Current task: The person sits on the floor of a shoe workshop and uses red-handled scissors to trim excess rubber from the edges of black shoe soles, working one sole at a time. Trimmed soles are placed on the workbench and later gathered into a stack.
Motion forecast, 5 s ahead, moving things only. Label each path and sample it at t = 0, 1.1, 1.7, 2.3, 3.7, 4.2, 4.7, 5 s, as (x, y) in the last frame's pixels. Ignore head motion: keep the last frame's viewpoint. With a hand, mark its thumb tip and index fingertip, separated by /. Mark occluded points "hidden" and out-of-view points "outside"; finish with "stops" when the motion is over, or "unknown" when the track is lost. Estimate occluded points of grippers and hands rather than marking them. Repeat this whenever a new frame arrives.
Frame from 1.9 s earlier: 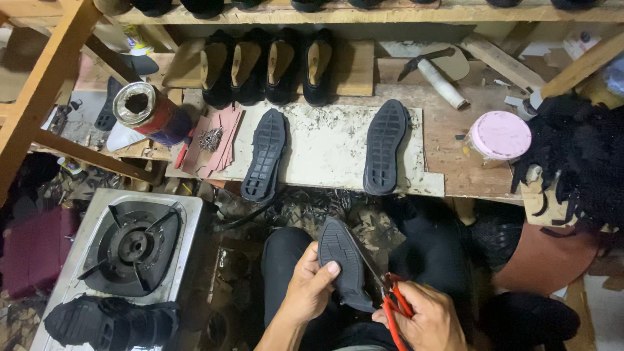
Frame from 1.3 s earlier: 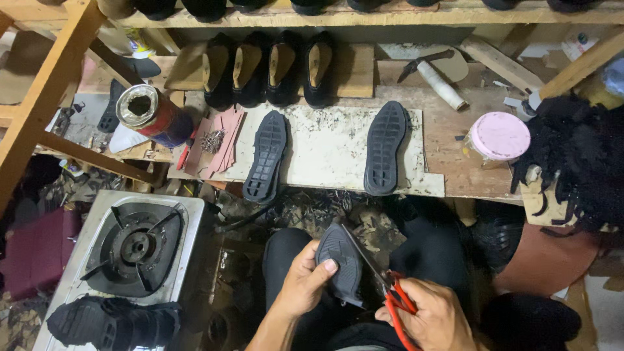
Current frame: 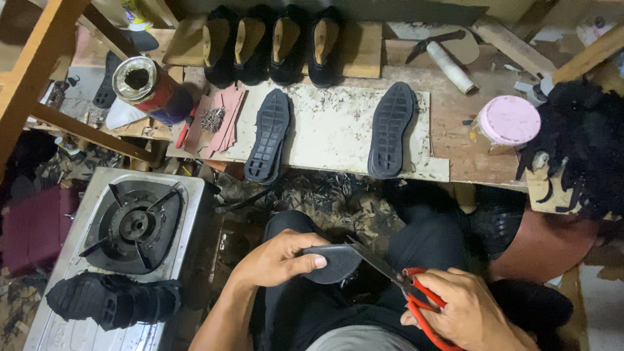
red-handled scissors: (404, 283) (407, 296) (404, 302) (394, 287) (384, 289) (384, 285) (371, 273) (375, 280)
black rubber shoe sole: (331, 263) (323, 279) (327, 288) (344, 298) (310, 235) (330, 249) (342, 264) (333, 261)
left hand: (324, 261)/(333, 255) (315, 280)/(325, 273) (317, 290)/(325, 281) (337, 303)/(342, 293) (316, 248)/(306, 219) (303, 231)/(310, 217) (328, 257)/(337, 246) (326, 263)/(333, 247)
right hand: (405, 323)/(407, 275) (412, 335)/(412, 296) (411, 343)/(422, 312) (394, 328)/(402, 299) (378, 312)/(393, 293) (378, 304)/(393, 292) (359, 306)/(376, 260) (367, 313)/(382, 282)

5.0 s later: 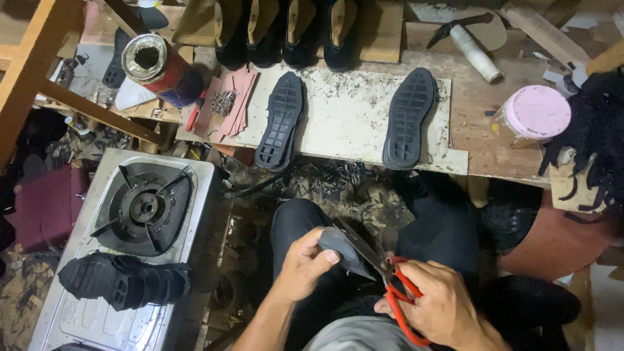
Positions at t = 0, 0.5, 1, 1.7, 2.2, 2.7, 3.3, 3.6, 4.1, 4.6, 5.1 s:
red-handled scissors: (387, 274) (411, 286) (400, 286) (384, 269) (381, 261) (394, 266) (393, 237) (405, 236) (392, 261) (390, 286) (386, 291)
black rubber shoe sole: (344, 253) (332, 256) (338, 261) (329, 249) (333, 270) (318, 283) (371, 258) (362, 252) (327, 224) (321, 221) (325, 226)
left hand: (337, 254)/(345, 238) (328, 261)/(339, 249) (336, 266)/(347, 242) (305, 216)/(335, 208) (323, 232)/(349, 239) (325, 245)/(338, 262) (365, 271)/(375, 242) (358, 297)/(337, 224) (325, 247)/(322, 223) (332, 251)/(322, 217) (326, 248)/(322, 219)
right hand: (377, 307)/(394, 276) (412, 326)/(418, 286) (401, 328)/(406, 285) (378, 299)/(391, 265) (374, 289)/(391, 254) (397, 301)/(404, 261) (395, 252)/(385, 267) (393, 276)/(389, 257) (380, 286)/(388, 266) (383, 316)/(391, 275) (379, 318)/(390, 294)

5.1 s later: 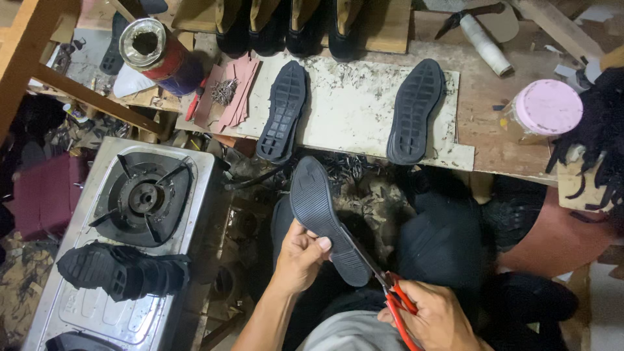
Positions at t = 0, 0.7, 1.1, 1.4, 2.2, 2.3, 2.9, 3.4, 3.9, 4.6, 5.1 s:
red-handled scissors: (387, 287) (385, 288) (383, 284) (396, 272) (383, 268) (385, 271) (387, 275) (392, 272) (378, 270) (420, 260) (412, 270)
black rubber shoe sole: (327, 220) (317, 221) (328, 226) (349, 233) (345, 246) (344, 248) (346, 254) (344, 253) (316, 251) (371, 199) (408, 99)
left hand: (328, 243)/(324, 213) (325, 244)/(320, 214) (335, 247)/(329, 216) (356, 250)/(350, 218) (330, 242)/(329, 228) (328, 245)/(328, 232) (334, 251)/(333, 238) (336, 249)/(338, 235) (310, 214)/(328, 198) (357, 209)/(360, 180) (425, 141)/(396, 109)
right hand: (380, 314)/(391, 290) (382, 314)/(393, 298) (380, 309)/(380, 294) (382, 304)/(387, 299) (371, 297)/(388, 263) (374, 300)/(394, 272) (380, 295)/(394, 268) (383, 302)/(400, 276) (368, 298)/(369, 277) (395, 277)/(404, 263) (393, 279)/(406, 267)

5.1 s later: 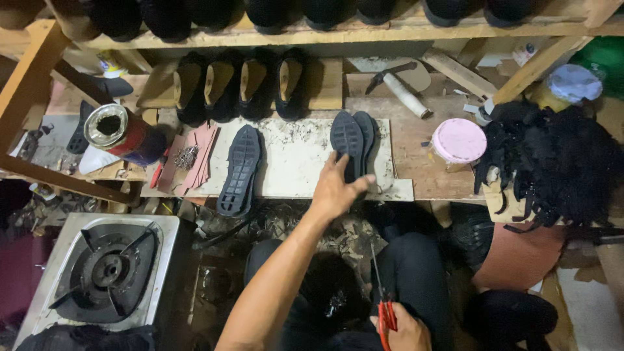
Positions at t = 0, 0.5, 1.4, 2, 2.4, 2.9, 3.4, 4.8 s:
red-handled scissors: (383, 300) (374, 300) (371, 296) (363, 308) (361, 316) (365, 317) (362, 325) (359, 312)
black rubber shoe sole: (240, 169) (240, 169) (256, 187) (281, 246) (289, 261) (280, 255) (292, 268) (303, 277)
left hand: (368, 178)/(341, 153) (369, 182)/(349, 157) (262, 212)/(274, 206) (293, 269)/(295, 255) (305, 286)/(305, 272) (289, 273)/(289, 261) (306, 281)/(305, 267) (307, 275)/(304, 252)
right hand: (366, 313)/(378, 298) (360, 312)/(370, 296) (360, 312)/(369, 290) (363, 336)/(371, 319) (358, 348)/(367, 319) (361, 344)/(368, 324) (356, 350)/(364, 334) (357, 344)/(356, 317)

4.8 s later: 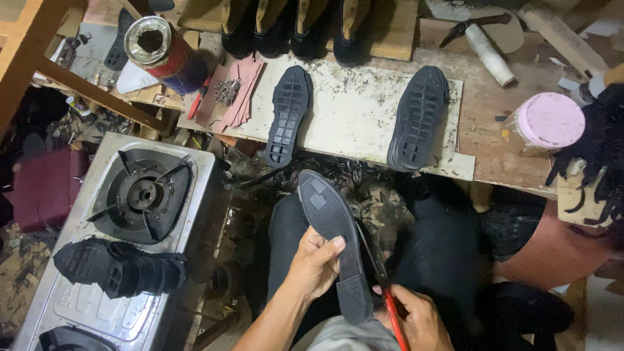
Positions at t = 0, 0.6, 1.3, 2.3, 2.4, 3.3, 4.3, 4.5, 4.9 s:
red-handled scissors: (384, 285) (385, 284) (383, 276) (382, 278) (382, 279) (388, 277) (406, 297) (409, 299) (404, 303)
black rubber shoe sole: (336, 242) (345, 257) (341, 250) (342, 249) (341, 247) (342, 252) (325, 264) (326, 269) (329, 273)
left hand: (342, 241)/(341, 216) (350, 257)/(351, 235) (339, 247)/(339, 225) (328, 237)/(332, 224) (327, 237)/(331, 223) (331, 246)/(336, 237) (314, 261)/(324, 254) (315, 266)/(323, 259) (317, 269)/(326, 264)
right hand: (378, 314)/(380, 289) (376, 302)/(388, 284) (368, 297)/(389, 282) (371, 301)/(388, 274) (371, 304)/(387, 275) (378, 305)/(397, 277) (409, 336)/(420, 322) (409, 338)/(417, 307) (409, 341)/(415, 309)

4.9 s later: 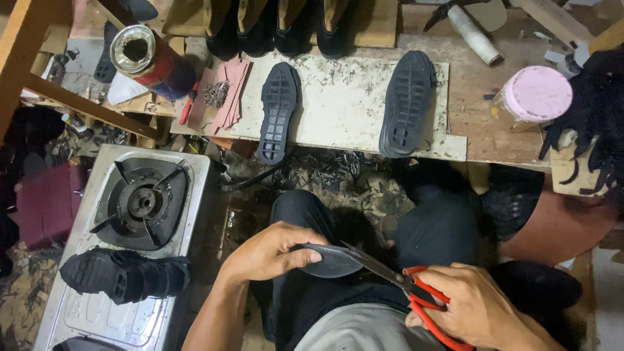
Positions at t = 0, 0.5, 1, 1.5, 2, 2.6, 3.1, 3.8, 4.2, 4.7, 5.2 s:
red-handled scissors: (407, 285) (410, 289) (412, 294) (410, 291) (404, 227) (388, 256) (386, 269) (389, 270) (380, 270) (373, 255) (381, 263)
black rubber shoe sole: (330, 261) (331, 266) (332, 274) (338, 279) (378, 247) (315, 215) (310, 222) (321, 234) (333, 237) (344, 241) (343, 244)
left hand: (317, 258)/(326, 252) (318, 263)/(328, 254) (317, 272)/(330, 261) (323, 280)/(330, 267) (350, 246)/(353, 247) (319, 226)/(309, 197) (317, 235)/(311, 209) (326, 250)/(326, 228) (302, 219)/(310, 205) (331, 241)/(339, 225) (335, 246)/(340, 224)
right hand: (415, 321)/(418, 290) (409, 331)/(418, 297) (420, 336)/(429, 306) (419, 330)/(434, 304) (387, 256)/(399, 256) (380, 282)/(392, 260) (383, 301)/(390, 269) (388, 301)/(399, 279) (377, 289)/(396, 283) (366, 287)/(378, 244) (375, 292)/(385, 255)

